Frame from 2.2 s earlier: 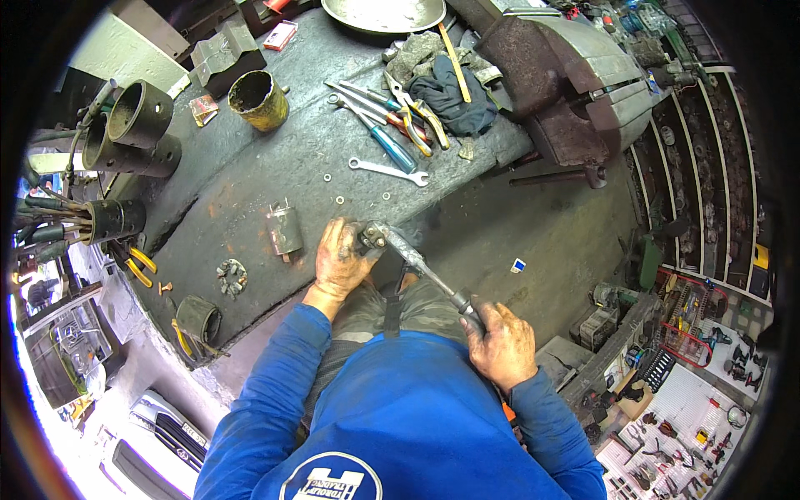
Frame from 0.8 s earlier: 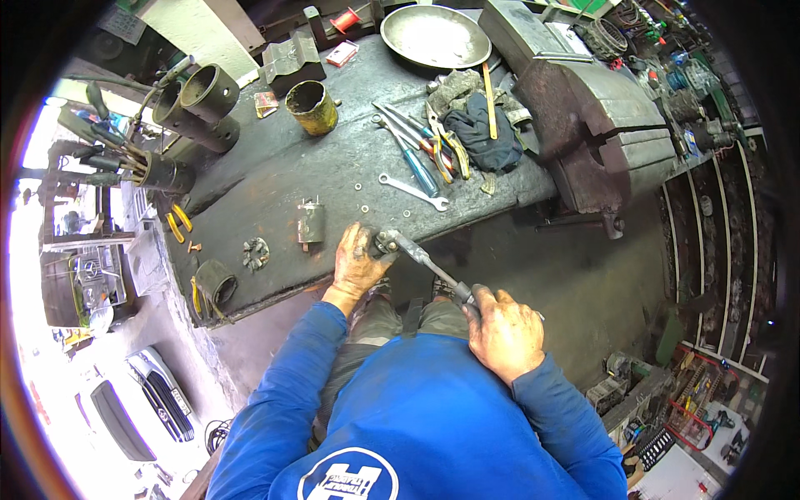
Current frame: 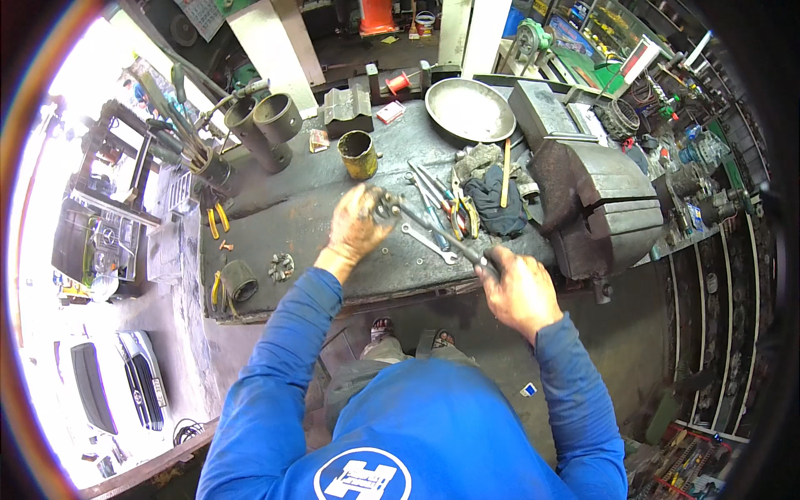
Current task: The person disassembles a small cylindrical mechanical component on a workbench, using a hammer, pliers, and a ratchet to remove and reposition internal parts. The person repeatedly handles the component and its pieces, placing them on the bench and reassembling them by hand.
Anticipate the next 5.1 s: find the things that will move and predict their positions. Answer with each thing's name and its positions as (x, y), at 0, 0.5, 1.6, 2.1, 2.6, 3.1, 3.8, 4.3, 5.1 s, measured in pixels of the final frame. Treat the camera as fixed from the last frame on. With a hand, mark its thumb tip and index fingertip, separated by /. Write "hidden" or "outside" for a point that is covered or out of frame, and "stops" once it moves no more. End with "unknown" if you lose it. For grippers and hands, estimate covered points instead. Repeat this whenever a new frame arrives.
long soldering iron with dark handle: (444, 236) (515, 239) (389, 240) (374, 253) (443, 287) (446, 288) (449, 298) (458, 303) (460, 301)
small round end cap with terminals: (384, 209) (375, 192) (272, 226) (307, 222) (385, 264) (402, 275) (401, 273) stops
left hand: (393, 219)/(382, 195) (369, 202)/(368, 187) (282, 239)/(262, 220) (314, 241)/(300, 215) (389, 277)/(382, 252) (401, 290)/(398, 263) (405, 294)/(398, 256) (311, 212)/(293, 196) (316, 191)/(308, 178)
right hand: (480, 273)/(491, 263) (536, 279)/(542, 271) (429, 278)/(435, 263) (411, 286)/(419, 268) (471, 314)/(479, 298) (470, 315)/(483, 310) (471, 326)/(486, 325) (479, 329)/(493, 326) (481, 321)/(497, 319)

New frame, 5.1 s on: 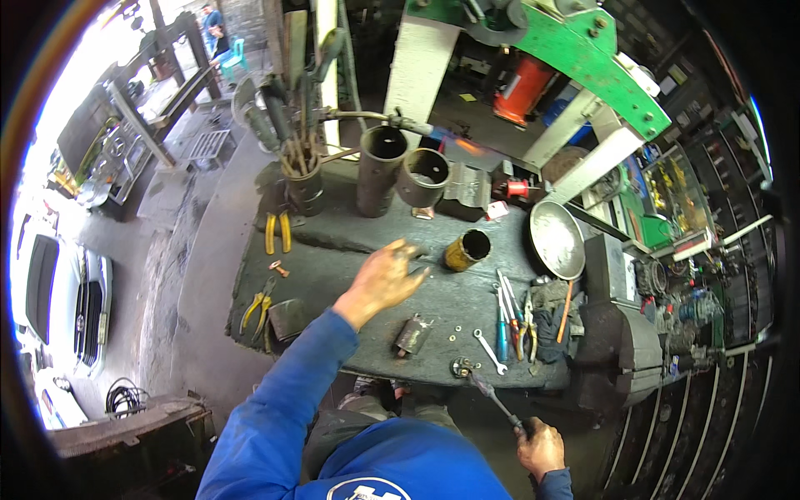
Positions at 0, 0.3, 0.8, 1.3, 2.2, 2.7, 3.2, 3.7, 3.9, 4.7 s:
short bent solder wire: hidden hidden hidden (410, 343) (420, 372) (456, 340) hidden hidden hidden hidden
left hand: (420, 269)/(413, 250) (473, 207)/(463, 193) (477, 201)/(468, 192) (402, 312)/(411, 321) (434, 375)/(430, 371) (460, 353)/(456, 337) (470, 340)/(472, 319) (469, 343)/(469, 325) (467, 344)/(466, 325) (467, 344)/(470, 330)
right hand: (518, 429)/(527, 428) (509, 434)/(517, 431) (507, 432)/(514, 431) (510, 431)/(520, 432) (515, 427)/(521, 425) (508, 432)/(515, 430) (503, 436)/(511, 434) stops

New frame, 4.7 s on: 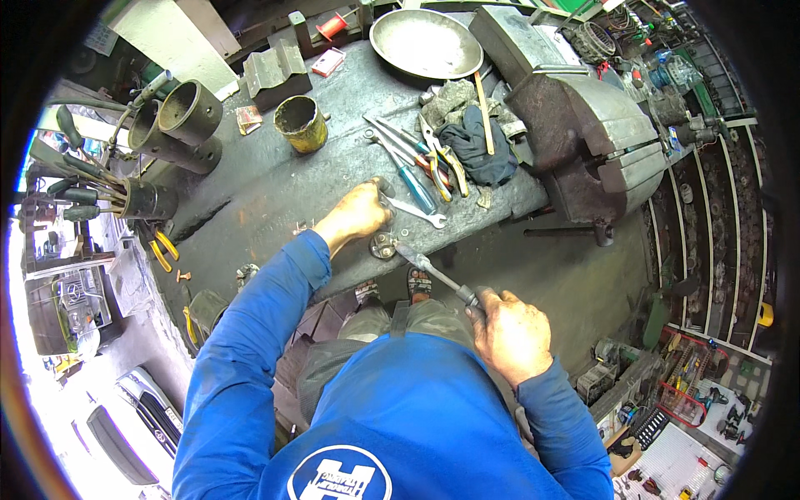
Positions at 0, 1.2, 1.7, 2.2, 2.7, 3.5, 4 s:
long soldering iron with dark handle: (446, 280) (442, 281) (441, 275) (443, 279) (392, 239) (434, 217) (392, 146)
small round end cap with terminals: (384, 246) (384, 246) (384, 246) (381, 248) (319, 209) (240, 199) (194, 243)
left hand: (387, 214)/(386, 197) (379, 205)/(382, 190) (383, 272)/(365, 230) (389, 263)/(375, 232) (336, 227)/(313, 188) (247, 219)/(237, 194) (237, 244)/(188, 233)
right hand: (471, 315)/(481, 302) (466, 315)/(482, 310) (466, 313)/(480, 308) (474, 313)/(485, 304) (453, 276)/(465, 260) (491, 259)/(498, 243) (451, 186)/(450, 175)

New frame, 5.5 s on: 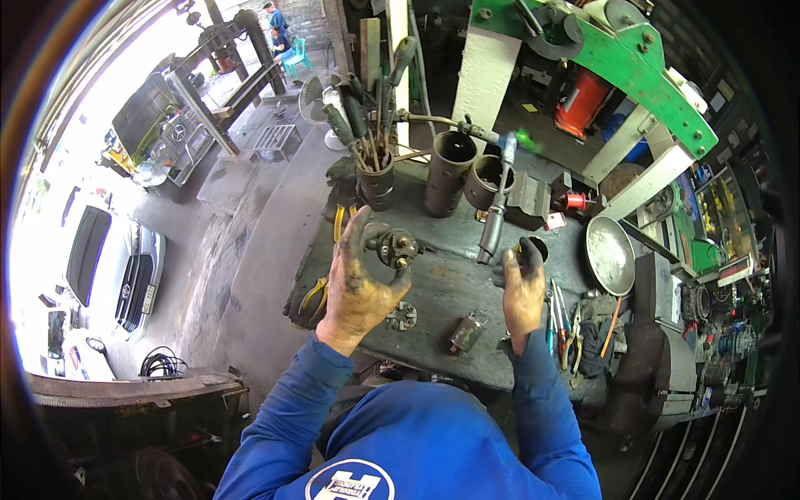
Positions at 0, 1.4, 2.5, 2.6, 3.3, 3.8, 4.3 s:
small round end cap with terminals: (398, 249) (467, 321) (443, 295) (452, 278) (462, 278) stops
cylindrical metal solenoid body: (465, 332) (465, 332) (465, 332) (465, 332) (467, 328) (464, 335) (432, 331)
left hand: (401, 269)/(361, 207) (457, 334)/(445, 278) (450, 305)/(430, 271) (458, 289)/(439, 260) (469, 341)/(439, 318) (460, 353)/(447, 324) (438, 345)/(423, 313)
right hand: (505, 251)/(515, 239) (589, 350)/(603, 340) (515, 375)/(523, 368) (515, 378)/(524, 371) (515, 372)/(521, 365) (505, 365)/(509, 355) (485, 324)/(485, 317)

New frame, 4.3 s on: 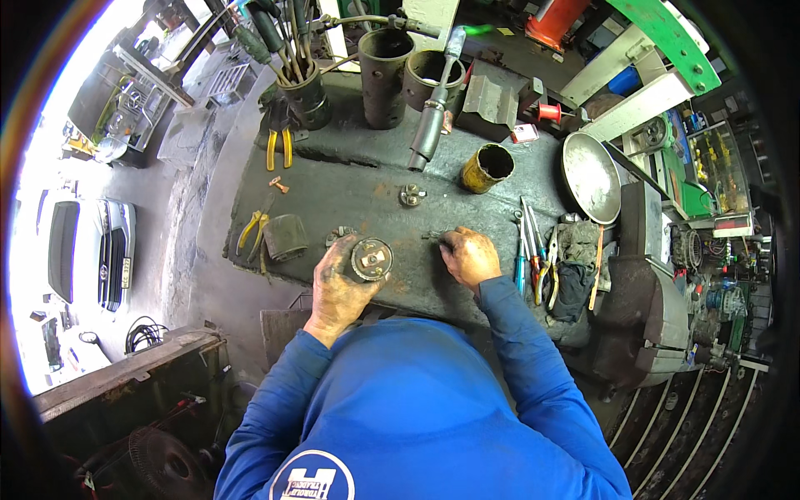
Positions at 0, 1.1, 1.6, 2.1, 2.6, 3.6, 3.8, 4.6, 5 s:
cylindrical metal solenoid body: (368, 260) (391, 260) (388, 263) (387, 257) (390, 262) (392, 264) (395, 262) (417, 256) (514, 261)
left hand: (384, 275)/(362, 239) (398, 280)/(389, 249) (398, 281)/(390, 243) (401, 275)/(367, 227) (403, 275)/(378, 229) (405, 284)/(374, 226) (406, 285)/(375, 229) (415, 281)/(398, 222) (495, 285)/(506, 236)
right hand: (443, 248)/(444, 241) (414, 267)/(410, 250) (408, 270)/(403, 251) (416, 269)/(410, 248) (408, 270)/(402, 252) (409, 273)/(406, 253) (414, 270)/(411, 248) (576, 279)/(586, 278) (597, 277)/(603, 272)

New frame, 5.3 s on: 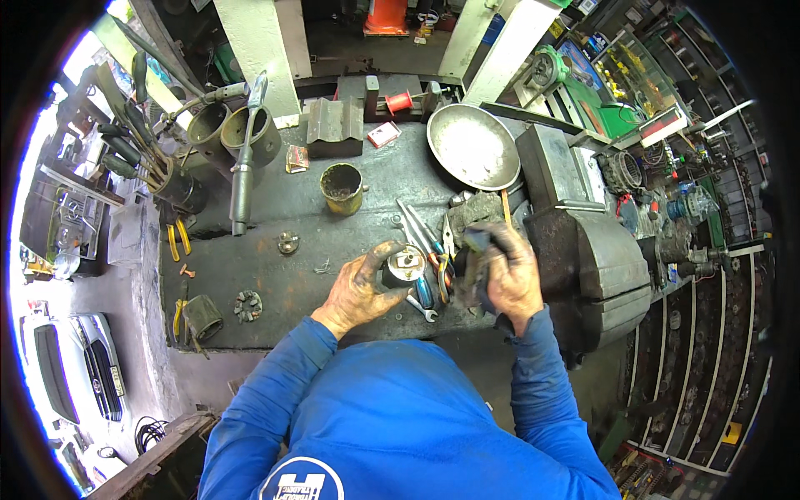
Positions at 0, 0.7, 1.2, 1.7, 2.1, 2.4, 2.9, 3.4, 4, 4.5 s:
cylindrical metal solenoid body: (402, 266) (397, 279) (400, 288) (400, 284) (384, 285) (345, 296) (287, 315) (272, 309) (280, 300) (283, 308)
dark blue rag: (478, 260) (419, 268) (419, 272) (436, 262) (465, 259) (481, 278) (472, 282) stops
left hand: (406, 290)/(401, 244) (405, 299)/(406, 258) (411, 312)/(410, 269) (403, 313)/(399, 274) (390, 316)/(378, 279) (360, 317)/(324, 276) (309, 330)/(252, 290) (294, 324)/(239, 283) (301, 320)/(246, 276) (298, 322)/(253, 282)
right hand: (485, 243)/(475, 225) (419, 279)/(416, 252) (426, 288)/(424, 263) (435, 277)/(416, 257) (466, 263)/(456, 245) (477, 259)/(486, 230) (314, 304)/(304, 292) (280, 302)/(262, 292) (287, 293)/(272, 274) (286, 301)/(277, 285)

